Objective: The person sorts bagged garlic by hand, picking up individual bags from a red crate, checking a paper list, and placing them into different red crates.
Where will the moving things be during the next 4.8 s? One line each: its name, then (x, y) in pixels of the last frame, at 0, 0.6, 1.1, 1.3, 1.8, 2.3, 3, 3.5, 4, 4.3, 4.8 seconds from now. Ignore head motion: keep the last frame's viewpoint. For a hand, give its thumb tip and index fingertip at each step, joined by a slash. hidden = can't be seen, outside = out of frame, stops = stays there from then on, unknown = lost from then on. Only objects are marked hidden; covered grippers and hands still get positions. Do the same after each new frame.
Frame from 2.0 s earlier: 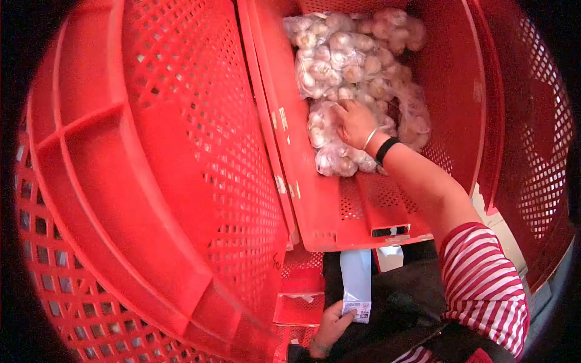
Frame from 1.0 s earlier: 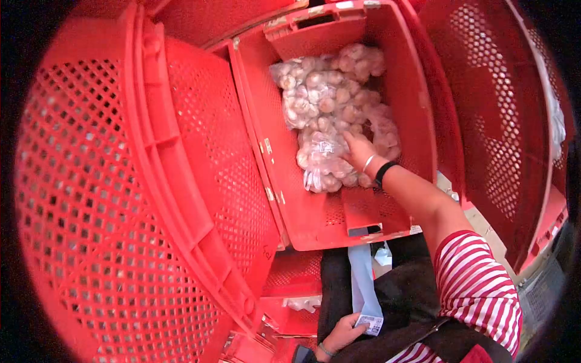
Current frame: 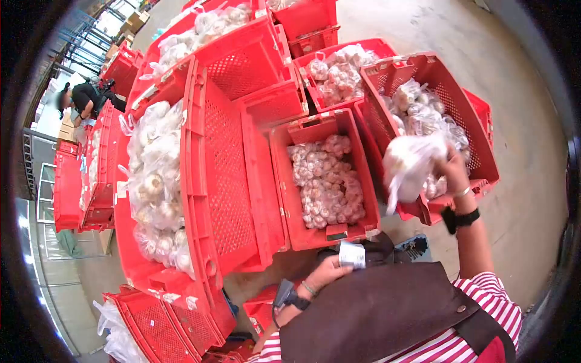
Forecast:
strip of printed labels: (352, 255) (342, 240) (318, 236) (317, 234) (322, 255) (332, 259) (366, 239) (346, 245) (332, 243) (324, 248) (326, 247)
bag of garlic: (413, 163) (426, 118) (426, 118) (426, 118) hidden hidden hidden hidden hidden hidden hidden
bag of garlic: (320, 164) (320, 164) (320, 164) (320, 164) (320, 164) (322, 172) (422, 125) (427, 120) (427, 120) hidden hidden
small white sticker: hidden hidden (315, 233) (318, 208) (315, 168) hidden hidden hidden hidden hidden hidden
small white sticker: hidden hidden hidden hidden hidden hidden hidden (344, 235) (337, 181) (332, 163) (327, 141)
left hand: (352, 268)/(359, 259) (340, 244)/(342, 236) (318, 239)/(320, 234) (317, 239)/(318, 235) (320, 261)/(320, 257) (332, 271)/(335, 270) (355, 251)/(360, 243) (344, 242)/(348, 233) (328, 255)/(330, 252) (320, 259)/(321, 255) (322, 251)/(324, 251)
right hand: (430, 159)/(432, 142) (341, 227)/(340, 225) (319, 225)/(318, 225) (321, 202)/(322, 205) (320, 176)/(316, 170) (321, 174)/(322, 170) (434, 135)/(441, 120) (352, 235)/(348, 224) (340, 179)/(340, 182) (328, 138)/(328, 136) (329, 146)/(328, 137)

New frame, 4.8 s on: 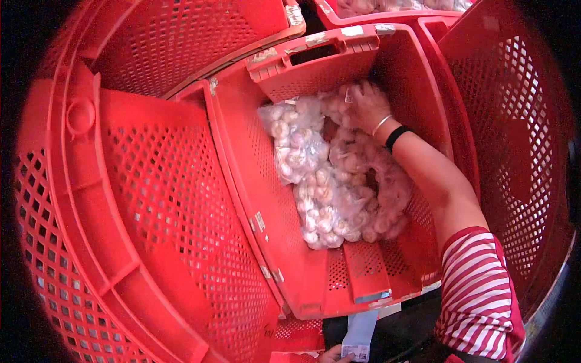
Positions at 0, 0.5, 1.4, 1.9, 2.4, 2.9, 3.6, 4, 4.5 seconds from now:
strip of printed labels: (360, 338) (372, 357) hidden outside (347, 337) (342, 320) outside hidden hidden
bag of garlic: (350, 105) (363, 122) hidden hidden hidden hidden hidden hidden hidden
bag of garlic: hidden hidden (355, 113) (355, 113) (355, 113) (350, 110) (441, 271) hidden hidden
left hand: (354, 353)/(356, 344) outside unknown
right hand: (353, 106)/(350, 86) (369, 136)/(362, 122) unknown

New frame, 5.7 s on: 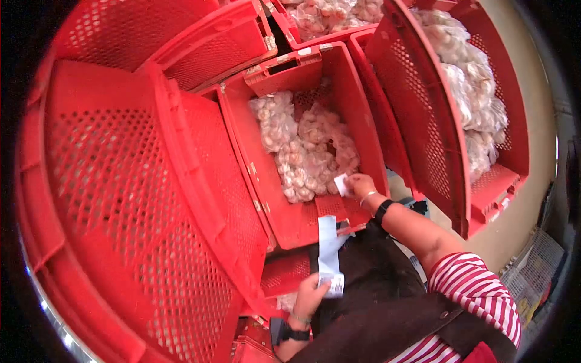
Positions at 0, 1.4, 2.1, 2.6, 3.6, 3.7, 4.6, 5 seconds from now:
strip of printed labels: (330, 265) (352, 282) (391, 315) (353, 286) (331, 268) (334, 273) (379, 310) (351, 284)
bag of garlic: (318, 125) (326, 160) (521, 123) (508, 88) hidden hidden hidden hidden
bag of garlic: (345, 150) (345, 150) (345, 150) (345, 150) (341, 151) (343, 157) (485, 103) (485, 103)
left hand: (329, 282)/(332, 277) (352, 298)/(354, 292) (395, 322)/(397, 309) (354, 309)/(353, 299) (329, 288)/(330, 282) (333, 295)/(334, 290) (377, 317)/(382, 305) (351, 295)/(352, 289)
right hand: (343, 179)/(342, 182) (322, 156)/(320, 151) (545, 240)/(563, 207) (357, 248)/(356, 248) (337, 156)/(331, 149) (339, 162)/(334, 153) (461, 298)/(486, 272) (360, 261)/(359, 258)

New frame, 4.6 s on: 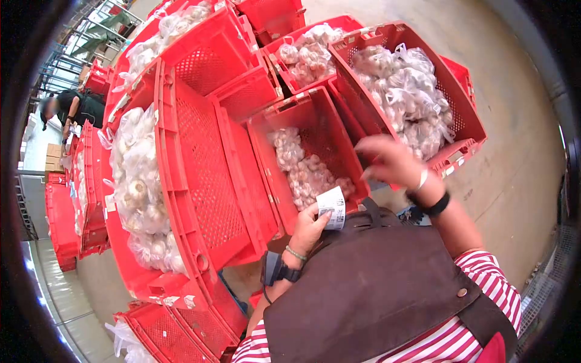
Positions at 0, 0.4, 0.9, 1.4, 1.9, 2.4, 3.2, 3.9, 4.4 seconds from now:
strip of printed labels: (331, 208) (327, 224) (326, 240) (326, 239) (328, 241) (326, 238) (333, 221) (343, 196) (317, 227)
bag of garlic: (344, 187) (344, 187) (344, 187) (340, 190) (345, 193) (336, 185) (386, 126) (451, 126) (451, 126)
left hand: (330, 213)/(334, 207) (326, 230)/(329, 229) (323, 249)/(325, 249) (324, 247)/(328, 247) (326, 249)/(329, 249) (324, 255)/(328, 256) unknown
right hand: (372, 172)/(369, 142) (332, 207)/(331, 206) (330, 183)/(330, 180) (331, 187)/(332, 185) (336, 194)/(335, 192) (334, 175)/(333, 169) (453, 133)/(427, 106) (391, 166)/(387, 143) (318, 219)/(316, 216)

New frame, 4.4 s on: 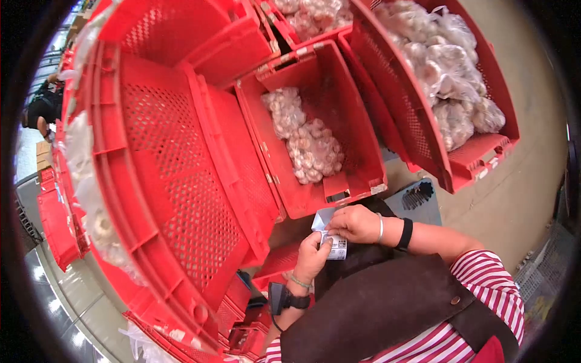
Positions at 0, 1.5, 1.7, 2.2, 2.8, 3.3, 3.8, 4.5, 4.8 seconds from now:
strip of printed labels: (331, 240) (335, 245) (336, 254) (341, 282) (356, 278) (365, 257) (377, 244) (338, 247) (331, 237)
bag of garlic: (329, 156) (328, 164) (339, 159) (528, 180) (532, 188) (561, 189) (486, 126) (456, 111) hidden
small white sticker: hidden hidden hidden hidden hidden hidden hidden (338, 232) (328, 138)
left hand: (330, 241)/(333, 236) (334, 263)/(337, 258) (336, 275)/(339, 270) (326, 295)/(337, 283) (342, 297)/(354, 276) (356, 280)/(364, 262) (375, 254)/(375, 237) (339, 255)/(341, 250) (332, 251)/(333, 250)
right hand: (333, 234)/(331, 229) (334, 173)/(332, 158) (353, 175)/(354, 146) unknown

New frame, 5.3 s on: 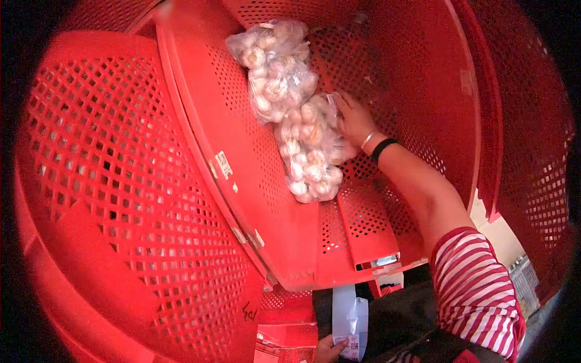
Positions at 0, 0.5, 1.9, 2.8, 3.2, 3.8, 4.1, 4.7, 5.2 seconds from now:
strip of printed labels: (350, 325) (353, 326) hidden hidden outside (353, 327) (351, 326) (355, 324) outside
bag of garlic: (300, 134) (300, 134) (300, 134) (300, 134) (300, 134) (300, 134) (300, 134) (313, 151) hidden
small white sticker: hidden hidden hidden hidden outside (320, 185) (296, 133) hidden hidden
right hand: (338, 110)/(333, 96) (349, 132)/(345, 113) unknown

